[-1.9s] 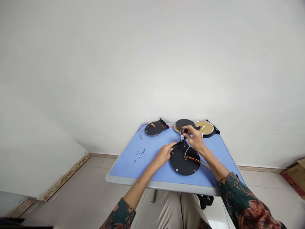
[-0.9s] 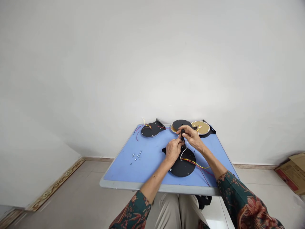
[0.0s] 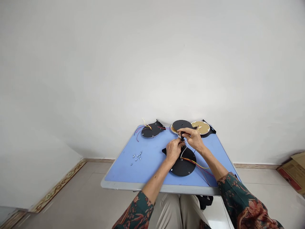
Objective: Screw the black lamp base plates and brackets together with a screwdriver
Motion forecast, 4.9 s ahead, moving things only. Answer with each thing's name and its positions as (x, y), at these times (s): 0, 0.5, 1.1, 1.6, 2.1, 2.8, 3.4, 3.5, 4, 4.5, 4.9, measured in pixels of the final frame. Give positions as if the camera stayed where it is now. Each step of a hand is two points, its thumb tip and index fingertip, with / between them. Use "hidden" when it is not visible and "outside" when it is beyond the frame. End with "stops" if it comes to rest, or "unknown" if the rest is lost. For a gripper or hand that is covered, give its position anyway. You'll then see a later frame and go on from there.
black-handled screwdriver: (182, 137) (183, 136) (182, 135) (183, 136) (183, 135) (196, 130) (178, 139) (176, 140) (171, 142) (172, 141) (176, 139)
left hand: (183, 143)/(183, 144) (182, 143)/(183, 144) (181, 143)/(183, 144) (183, 143)/(182, 144) (182, 143)/(182, 144) (180, 145)/(179, 138) (137, 159)/(138, 152) (136, 159)/(138, 152) (150, 161)/(151, 156) (171, 161)/(168, 150) (171, 158)/(173, 148)
right hand: (183, 134)/(177, 131) (184, 133)/(179, 130) (183, 134)/(179, 128) (181, 135)/(181, 129) (180, 134)/(177, 129) (196, 125)/(199, 120) (178, 135)/(179, 130) (177, 136)/(177, 131) (171, 140)/(170, 137) (170, 138)/(171, 134) (172, 137)/(175, 134)

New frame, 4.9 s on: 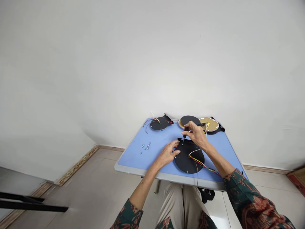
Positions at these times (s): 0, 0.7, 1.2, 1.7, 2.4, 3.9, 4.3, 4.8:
black-handled screwdriver: (185, 134) (186, 135) (184, 133) (184, 134) (180, 133) (194, 135) stops
left hand: (178, 152)/(180, 142) (178, 146)/(184, 143) (182, 143)/(184, 144) (182, 143)/(182, 144) (184, 142)/(183, 143) (146, 145)/(147, 146) (173, 155)/(167, 147) (186, 155)/(188, 142)
right hand: (181, 131)/(184, 128) (186, 133)/(185, 130) (183, 132)/(181, 128) (184, 132)/(181, 127) (182, 135)/(183, 132) (194, 133)/(197, 128) stops

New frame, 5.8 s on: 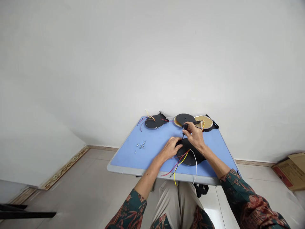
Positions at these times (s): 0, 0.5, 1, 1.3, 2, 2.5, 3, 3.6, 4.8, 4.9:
left hand: (182, 145)/(183, 140) (182, 145)/(183, 140) (182, 145)/(183, 140) (182, 145)/(183, 140) (182, 146)/(183, 139) (182, 146)/(183, 139) (182, 146)/(182, 138) (183, 140)/(186, 137) (184, 137)/(184, 139) (184, 137)/(185, 139)

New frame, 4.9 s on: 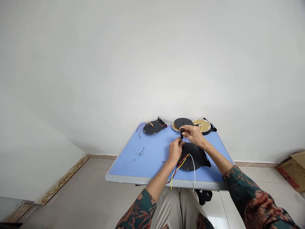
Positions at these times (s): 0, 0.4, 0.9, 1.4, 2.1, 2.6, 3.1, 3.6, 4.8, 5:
black-handled screwdriver: (182, 135) (183, 134) (183, 134) (183, 134) (183, 133) (194, 126) (197, 125) (197, 126) hidden hidden
left hand: (182, 142)/(183, 144) (183, 142)/(183, 144) (183, 142)/(183, 144) (182, 141)/(184, 143) (182, 142)/(184, 144) (182, 143)/(182, 144) (179, 140)/(177, 143) (147, 151)/(148, 152) (178, 155)/(178, 149) (180, 157)/(178, 146)
right hand: (183, 134)/(179, 132) (182, 133)/(179, 130) (183, 133)/(179, 129) (183, 132)/(178, 128) (185, 132)/(179, 126) (194, 124)/(193, 118) (197, 124)/(198, 118) (197, 125)/(197, 120) (203, 157)/(206, 158) (203, 158)/(206, 158)

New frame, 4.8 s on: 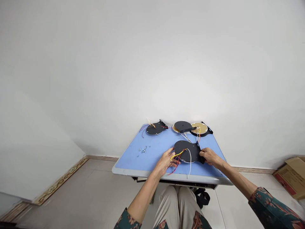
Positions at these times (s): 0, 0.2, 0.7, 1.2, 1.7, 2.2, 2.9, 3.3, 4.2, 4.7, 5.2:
black-handled screwdriver: hidden hidden hidden hidden (223, 176) (230, 176) (218, 171) (212, 168) (214, 138) (220, 141) (217, 143)
large black round bracket plate: (187, 151) (187, 150) (190, 149) (193, 147) (197, 142) (205, 142) (185, 150) (183, 143) (197, 122) stops
gold lamp disc with wires: hidden hidden (183, 156) (186, 155) (188, 156) (186, 154) (184, 161) (183, 154) (197, 127) stops
left hand: (178, 152)/(177, 148) (179, 153)/(178, 145) (180, 156)/(178, 146) (175, 153)/(175, 147) (185, 150)/(190, 150) (178, 144)/(178, 147) (174, 150)/(176, 151) (177, 143)/(176, 141) (193, 122)/(191, 124) unknown
right hand: (200, 156)/(202, 156) (200, 156)/(203, 155) (199, 156)/(205, 155) (202, 155)/(208, 154) (206, 151)/(212, 151) (212, 152)/(220, 154) (198, 156)/(196, 156) (196, 150)/(197, 150) (203, 127)/(205, 127) (208, 124)/(208, 127) (208, 126)/(208, 128)

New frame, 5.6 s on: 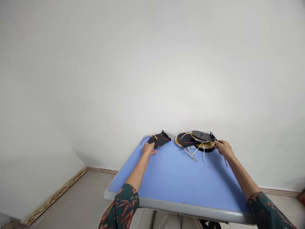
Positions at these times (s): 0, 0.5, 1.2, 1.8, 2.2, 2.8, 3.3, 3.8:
black-handled screwdriver: (225, 161) (227, 163) (220, 160) (196, 155) (195, 154) (195, 156) (194, 155) (194, 153)
small black lamp base with wires: (159, 140) (162, 138) (184, 174) (185, 172) (185, 174) stops
left hand: (155, 142)/(153, 143) (158, 139)/(157, 138) (176, 170)/(174, 171) (177, 167)/(179, 164) (187, 163)/(192, 161) (189, 164)/(194, 162) (189, 163)/(194, 163) (192, 162)/(194, 163)
right hand: (214, 141)/(214, 142) (216, 141)/(220, 144) (222, 143)/(221, 144) (196, 144)/(196, 148) (196, 144)/(196, 150) (196, 146)/(195, 153) (197, 145)/(196, 152) (190, 148)/(189, 150)

